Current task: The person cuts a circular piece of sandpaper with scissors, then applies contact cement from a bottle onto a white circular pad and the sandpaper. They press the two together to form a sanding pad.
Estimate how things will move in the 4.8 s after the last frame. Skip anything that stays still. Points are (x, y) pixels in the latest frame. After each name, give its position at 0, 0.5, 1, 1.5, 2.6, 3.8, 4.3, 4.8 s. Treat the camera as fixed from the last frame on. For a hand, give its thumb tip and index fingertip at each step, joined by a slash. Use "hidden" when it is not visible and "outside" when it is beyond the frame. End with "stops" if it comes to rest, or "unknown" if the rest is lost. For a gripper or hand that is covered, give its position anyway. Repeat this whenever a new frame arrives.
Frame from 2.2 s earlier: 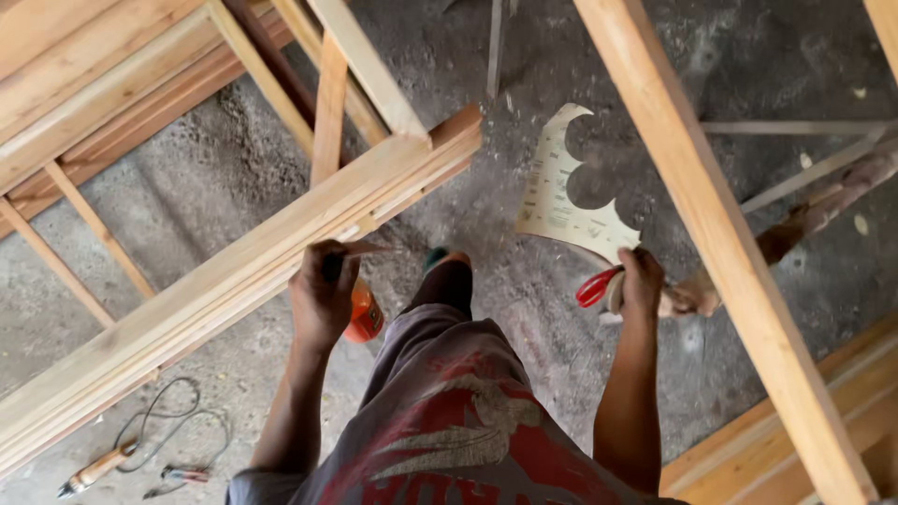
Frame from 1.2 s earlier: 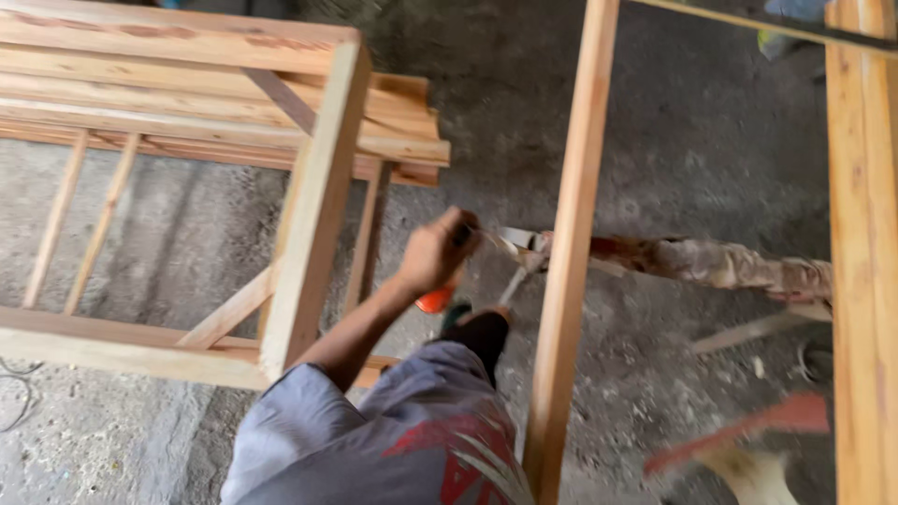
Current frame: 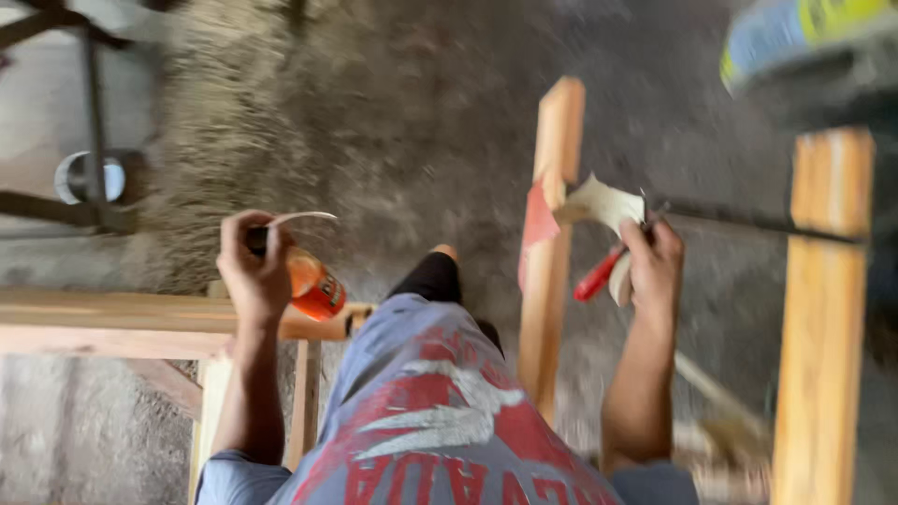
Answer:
contact cement bottle with orange label: (309, 283) (231, 179) outside outside outside outside outside outside
sandpaper sheet with circular cutouts: (582, 205) (375, 28) outside outside outside stops
red-handled scissors: (606, 267) (463, 62) outside outside outside stops
white circular pad: (622, 279) (480, 58) outside outside outside outside outside outside
cut sandpaper disc: (302, 217) (196, 112) outside outside outside outside stops
dark bottle cap: (257, 238) (189, 147) outside outside outside outside hidden hidden
left hand: (279, 219)/(270, 215) (199, 131)/(178, 127) outside outside outside outside outside outside
right hand: (629, 224)/(626, 222) (432, 7)/(433, 8) outside outside outside outside outside unknown

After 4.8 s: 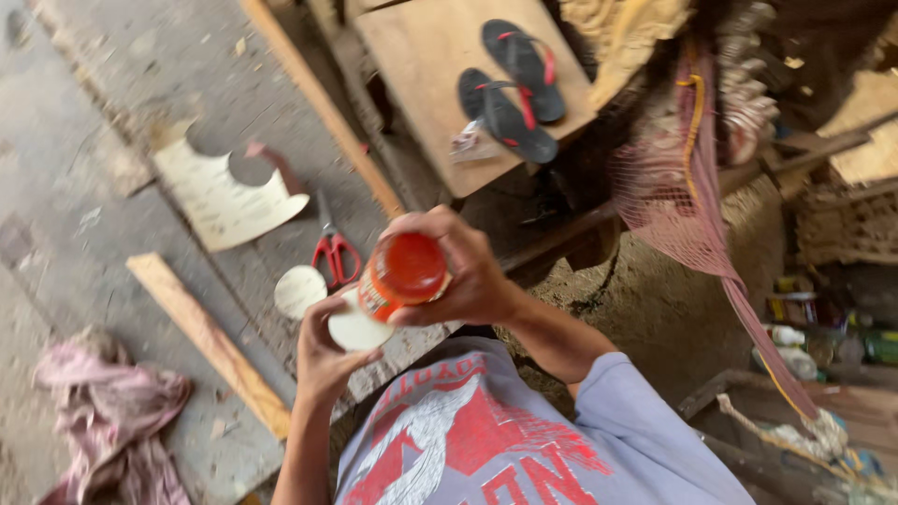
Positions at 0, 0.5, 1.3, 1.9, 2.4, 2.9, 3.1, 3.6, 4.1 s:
contact cement bottle with orange label: (400, 278) (429, 279) (483, 273) (502, 263) (428, 299) (363, 325) (354, 321) (339, 321) (322, 345)
white circular pad: (358, 321) (333, 321) (350, 302) (363, 293) (347, 313) (331, 334) (340, 326) (325, 335) (323, 340)
left hand: (379, 354)/(344, 299) (302, 312)/(347, 288) (339, 281)/(357, 265) (360, 277)/(363, 268) (358, 295)/(350, 284) (297, 326)/(337, 305) (299, 316)/(355, 304) (283, 328)/(344, 306) (281, 333)/(336, 304)
right hand: (394, 322)/(401, 225) (412, 325)/(442, 233) (466, 324)/(518, 221) (489, 307)/(525, 218) (424, 345)/(445, 254) (364, 379)/(370, 282) (354, 372)/(361, 285) (350, 371)/(374, 250) (337, 396)/(352, 262)

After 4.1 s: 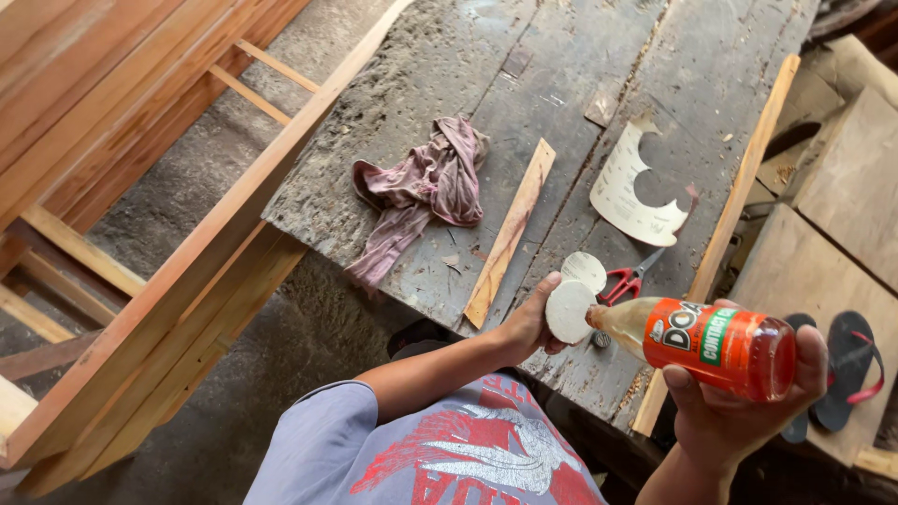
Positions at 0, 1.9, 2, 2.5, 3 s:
contact cement bottle with orange label: (697, 341) (690, 300) (689, 300) (707, 326) (701, 340)
white circular pad: (571, 311) (590, 300) (589, 301) (582, 308) (581, 314)
left hand: (552, 273)/(592, 306) (573, 261)/(605, 305) (573, 262)/(607, 302) (565, 268)/(603, 302) (561, 272)/(604, 310)
right hand: (674, 375)/(806, 340) (686, 315)/(763, 257) (685, 315)/(762, 257) (688, 362)/(783, 311) (675, 371)/(807, 340)

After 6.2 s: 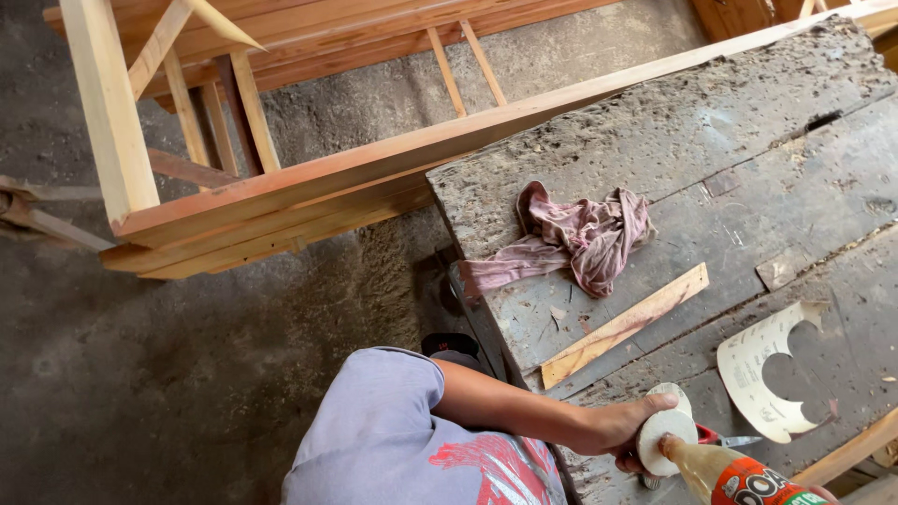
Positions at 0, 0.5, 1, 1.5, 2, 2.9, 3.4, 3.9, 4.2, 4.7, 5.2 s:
contact cement bottle with orange label: hidden outside (775, 493) (777, 492) (766, 485) (736, 486) (719, 447) (743, 451) (758, 462) (773, 494) outside
white circular pad: (666, 442) (669, 445) (674, 433) (659, 430) (644, 436) (623, 425) (612, 397) (627, 392) (635, 402) (647, 423) (668, 433)
left hand: (673, 396)/(682, 456) (673, 400)/(682, 463) (675, 384)/(708, 442) (650, 381)/(674, 447) (627, 388)/(672, 433) (611, 379)/(644, 426) (604, 349)/(636, 397) (626, 343)/(654, 400) (625, 350)/(669, 416) (647, 370)/(683, 433) (671, 377)/(703, 446)

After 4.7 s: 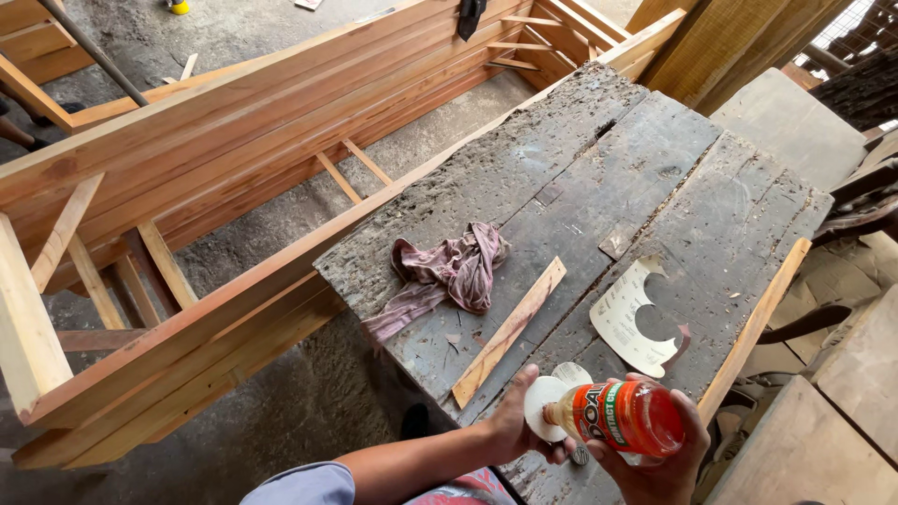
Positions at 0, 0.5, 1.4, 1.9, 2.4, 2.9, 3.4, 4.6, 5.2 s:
contact cement bottle with orange label: (619, 415) (638, 424) (702, 436) (699, 473) (709, 451) (703, 445) (707, 450) (744, 477) (747, 455)
white circular pad: (549, 408) (562, 409) (592, 426) (602, 436) (596, 425) (590, 426) (592, 423) (603, 445) (598, 442)
left hand: (530, 362)/(581, 405) (545, 359)/(594, 408) (572, 387)/(611, 435) (583, 396)/(624, 437) (574, 379)/(620, 407) (570, 381)/(614, 424) (571, 377)/(615, 414) (585, 400)/(621, 429) (583, 400)/(617, 428)
right hand: (590, 443)/(677, 392) (610, 450)/(690, 403) (698, 457)/(770, 438) (656, 481)/(771, 484) (722, 470)/(779, 452) (714, 463)/(759, 448) (718, 466)/(772, 455) outside/(793, 468) (818, 476)/(797, 432)

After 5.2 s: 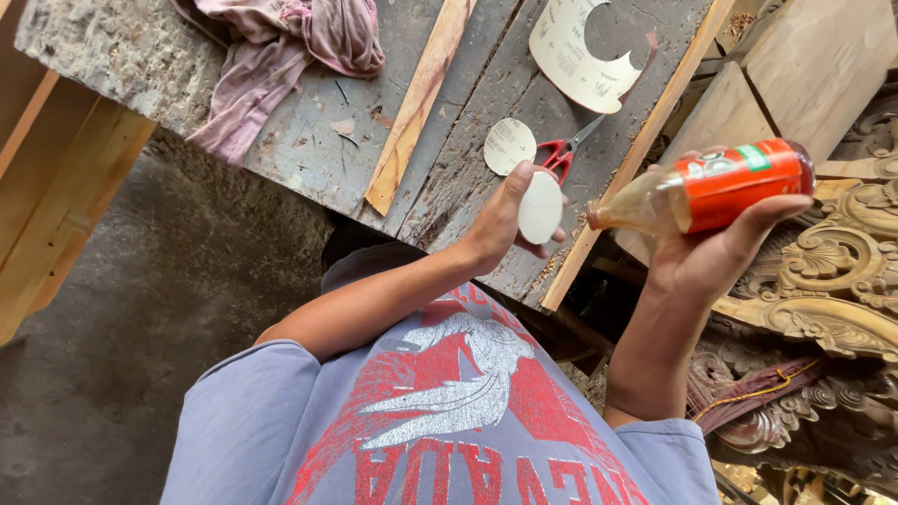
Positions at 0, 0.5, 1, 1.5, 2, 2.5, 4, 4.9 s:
contact cement bottle with orange label: (709, 189) (703, 201) (805, 288) (753, 254) (751, 236) (709, 229) outside outside
white circular pad: (540, 206) (568, 214) (550, 204) (546, 207) (552, 216) (511, 199) outside hidden
left hand: (523, 164)/(558, 182) (545, 180)/(586, 175) (534, 165)/(579, 178) (530, 164)/(575, 183) (533, 169)/(579, 195) (496, 148)/(536, 165) outside outside
right hand: (796, 208)/(766, 148) (741, 227)/(788, 178) (769, 315)/(882, 264) (760, 293)/(823, 249) (821, 265)/(799, 214) (653, 259)/(755, 212) outside outside

